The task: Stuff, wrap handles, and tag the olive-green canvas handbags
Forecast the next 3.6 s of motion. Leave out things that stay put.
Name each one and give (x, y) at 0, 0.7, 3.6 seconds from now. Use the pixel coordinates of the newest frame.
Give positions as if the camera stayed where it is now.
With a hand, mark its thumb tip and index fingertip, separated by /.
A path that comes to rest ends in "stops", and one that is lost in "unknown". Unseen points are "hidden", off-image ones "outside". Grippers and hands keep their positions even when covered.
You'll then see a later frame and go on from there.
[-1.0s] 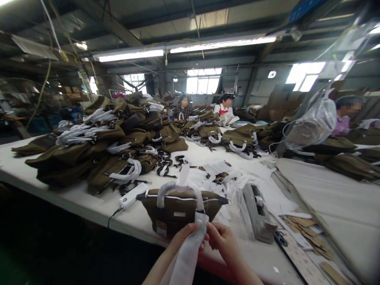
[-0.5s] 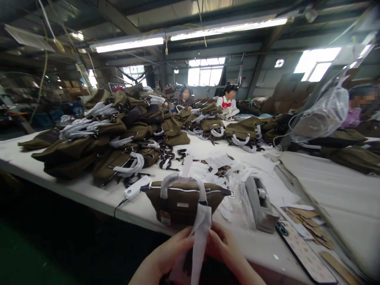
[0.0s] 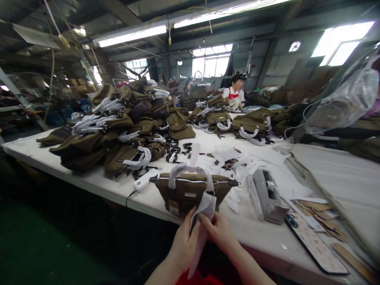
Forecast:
white wrapping sheet: (202, 226) (203, 212) (206, 226)
left hand: (198, 224)/(196, 208) (193, 231)/(202, 213) (204, 245)/(203, 241)
right hand: (201, 214)/(201, 222) (200, 211)/(199, 231) (269, 219)/(267, 224)

